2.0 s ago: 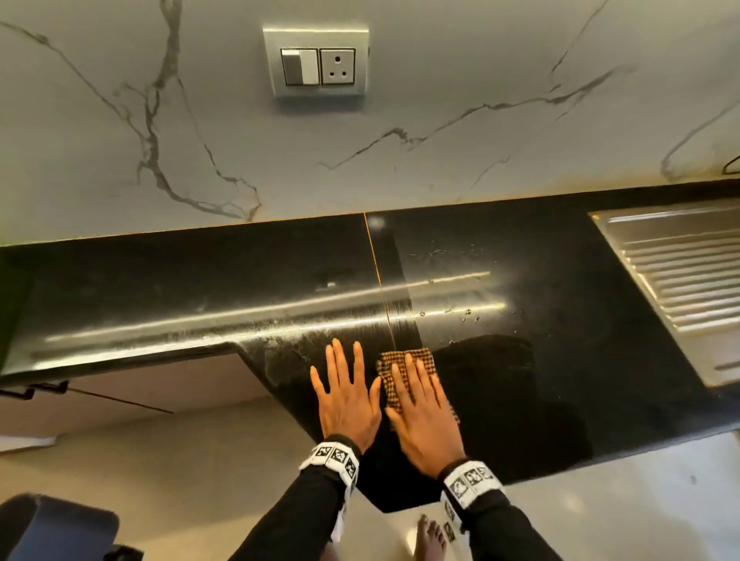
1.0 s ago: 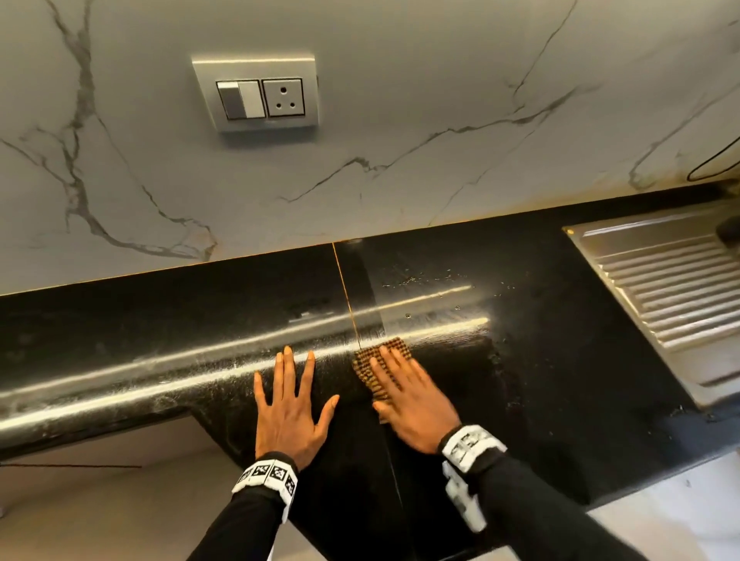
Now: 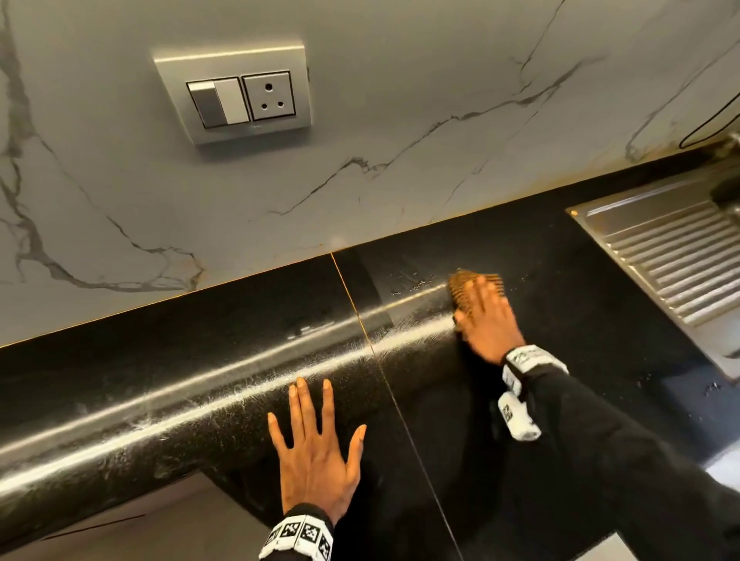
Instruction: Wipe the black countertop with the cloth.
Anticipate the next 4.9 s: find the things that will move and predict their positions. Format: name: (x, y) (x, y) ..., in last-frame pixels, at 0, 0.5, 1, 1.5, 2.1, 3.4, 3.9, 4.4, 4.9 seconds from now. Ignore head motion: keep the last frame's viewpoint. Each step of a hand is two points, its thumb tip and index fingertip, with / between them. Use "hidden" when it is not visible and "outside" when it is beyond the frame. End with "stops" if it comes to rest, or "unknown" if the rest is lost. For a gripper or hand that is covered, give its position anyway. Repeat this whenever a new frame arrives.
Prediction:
brown checkered cloth: (476, 294) (451, 285) (398, 276) (378, 266) (368, 253) (568, 406) (632, 444) (628, 439) (667, 422)
left hand: (361, 431)/(325, 388) (363, 364)/(305, 308) (355, 351)/(295, 275) (355, 354)/(296, 277) (357, 355)/(297, 277) (376, 381)/(327, 318) (508, 468)/(460, 425) (544, 483)/(456, 416) (553, 483)/(457, 414)
right hand: (456, 314)/(469, 283) (433, 307)/(442, 276) (391, 300)/(393, 268) (369, 291)/(371, 259) (359, 275)/(363, 247) (550, 427)/(564, 396) (626, 461)/(615, 422) (626, 476)/(623, 427) (665, 453)/(655, 409)

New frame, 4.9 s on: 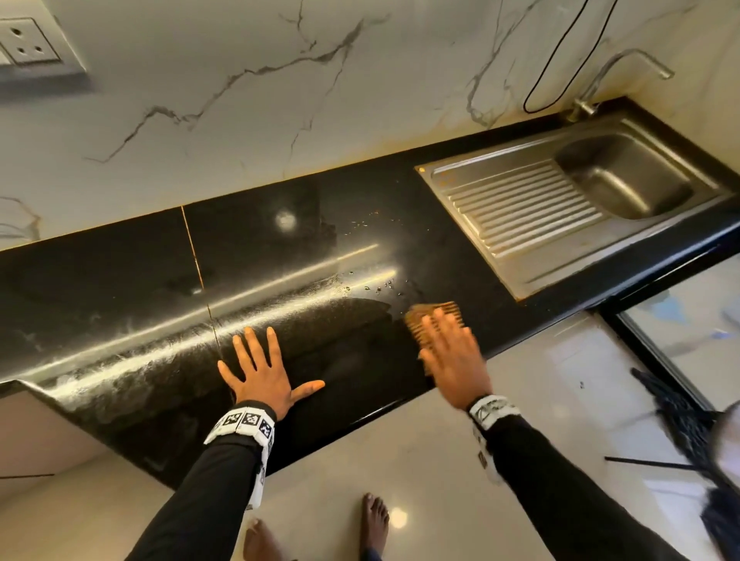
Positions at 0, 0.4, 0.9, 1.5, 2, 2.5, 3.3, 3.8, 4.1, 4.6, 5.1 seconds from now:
brown checkered cloth: (435, 326) (353, 338) (314, 326) (300, 293) (296, 275) (288, 258) (361, 191) (331, 177) (287, 189) (363, 167) (398, 216)
left hand: (323, 375)/(266, 332) (312, 354)/(262, 285) (273, 343)/(241, 265) (249, 303)/(227, 226) (252, 298)/(223, 223) (251, 297)/(223, 220) (272, 256)/(198, 212) unknown
right hand: (427, 349)/(431, 319) (350, 368)/(345, 333) (304, 358)/(302, 321) (290, 322)/(287, 288) (279, 305)/(281, 270) (275, 287)/(278, 255) (348, 205)/(355, 183) (323, 195)/(326, 172) (277, 214)/(280, 190) (351, 179)/(361, 163) (381, 227)/(395, 212)

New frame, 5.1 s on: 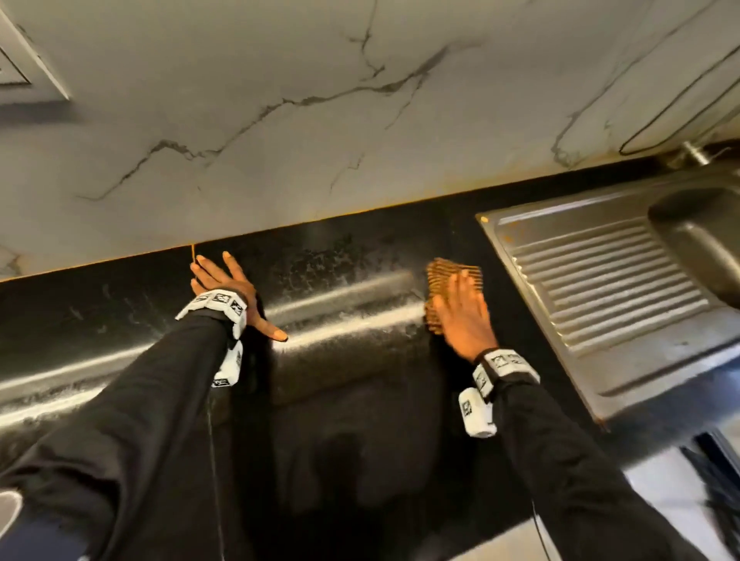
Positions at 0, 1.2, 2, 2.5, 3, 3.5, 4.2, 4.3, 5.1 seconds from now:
brown checkered cloth: (454, 289) (642, 437) (536, 434) (535, 359) (533, 324) (516, 279) (431, 247) (484, 225) (454, 209)
left hand: (292, 332)/(217, 256) (501, 466)/(418, 392) (467, 465)/(411, 377) (417, 373)/(338, 292) (409, 333)/(332, 258) unknown
right hand: (433, 304)/(451, 279) (630, 458)/(623, 415) (531, 473)/(520, 428) (518, 389)/(519, 347) (512, 347)/(520, 312) (486, 295)/(502, 265) (419, 273)/(418, 240) (462, 245)/(471, 218) (428, 228)/(441, 201)

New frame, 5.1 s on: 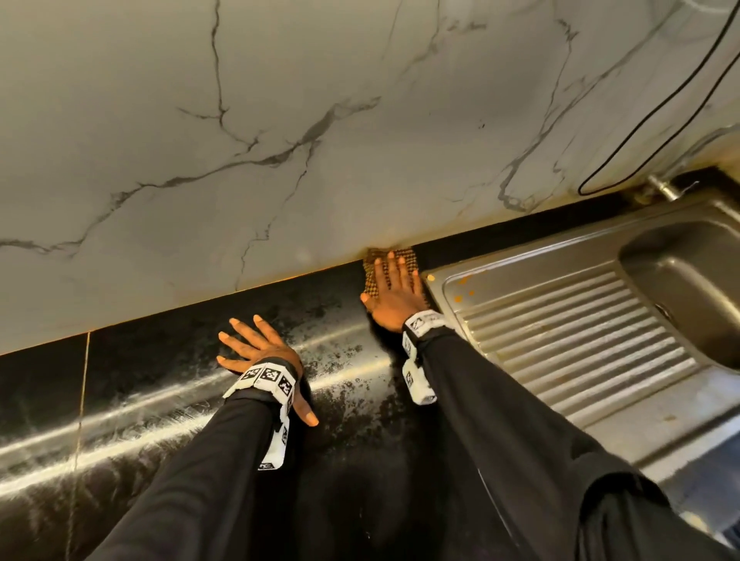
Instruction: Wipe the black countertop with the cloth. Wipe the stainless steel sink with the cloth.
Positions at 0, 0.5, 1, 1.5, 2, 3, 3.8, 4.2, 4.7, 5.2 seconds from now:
brown checkered cloth: (391, 271) (408, 307) (477, 445) outside (595, 546) (665, 512) outside outside outside (611, 518)
left hand: (286, 381)/(249, 324) (321, 406)/(239, 325) (329, 426)/(263, 365) outside/(451, 517) (512, 543)/(458, 513) (530, 497)/(471, 458) (528, 489)/(474, 455) (527, 489)/(474, 455) (527, 485)/(475, 455) (515, 487)/(479, 454)
right hand: (362, 295)/(378, 262) (388, 338)/(395, 298) (450, 488)/(459, 428) outside/(572, 557) outside/(566, 529) (666, 557)/(647, 504) outside outside outside (590, 560)/(581, 500)

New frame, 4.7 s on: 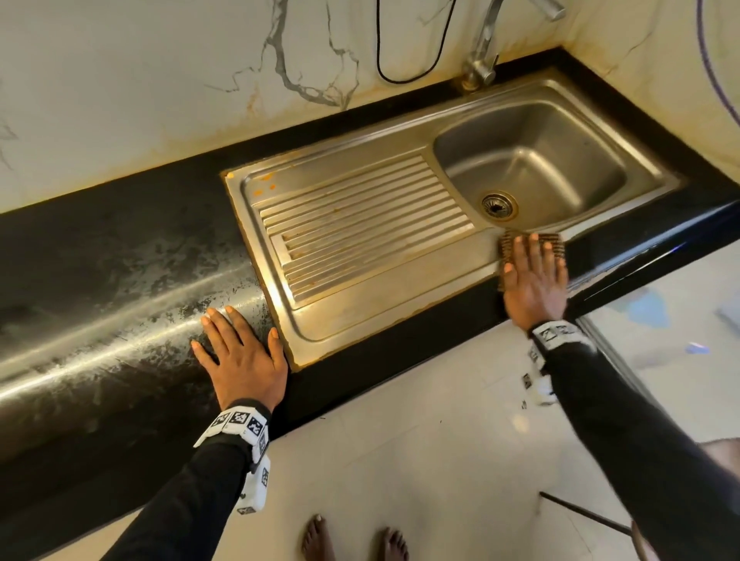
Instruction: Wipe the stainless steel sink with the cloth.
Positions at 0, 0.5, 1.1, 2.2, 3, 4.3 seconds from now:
brown checkered cloth: (533, 256) (324, 345) (302, 327) (545, 239) (333, 308) (463, 241)
left hand: (269, 332)/(226, 313) (259, 335)/(234, 314) (257, 335)/(237, 312) (270, 328)/(240, 311) (269, 330)/(249, 306) (269, 329)/(249, 303)
right hand: (507, 265)/(519, 240) (298, 377)/(300, 334) (284, 349)/(285, 314) (530, 249)/(543, 232) (326, 339)/(326, 305) (435, 264)/(453, 235)

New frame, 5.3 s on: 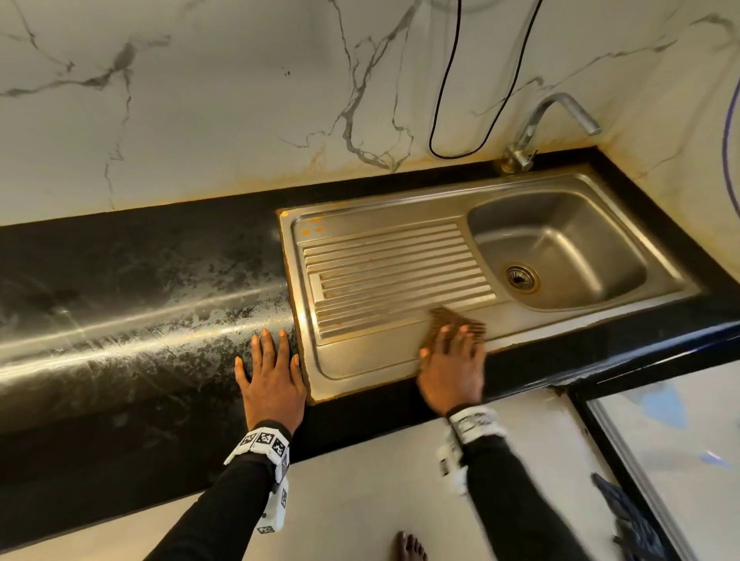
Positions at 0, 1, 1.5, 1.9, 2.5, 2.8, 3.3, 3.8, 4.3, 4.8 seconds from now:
brown checkered cloth: (456, 332) (362, 372) (572, 318) (329, 376) (288, 243) (317, 375) (282, 226) (299, 344) (283, 265) (278, 197)
left hand: (293, 359)/(281, 334) (284, 360)/(270, 335) (285, 360)/(273, 334) (287, 360)/(282, 328) (275, 340)/(242, 266) (279, 342)/(237, 264) (284, 342)/(237, 262) (276, 347)/(237, 262) (240, 250)/(222, 228) (257, 237)/(223, 218)
right hand: (429, 356)/(450, 334) (338, 408)/(352, 365) (554, 329)/(565, 319) (319, 413)/(315, 371) (273, 261)/(283, 235) (307, 411)/(305, 372) (272, 238)/(278, 216) (284, 374)/(291, 330) (261, 287)/(275, 258) (276, 220)/(271, 193)

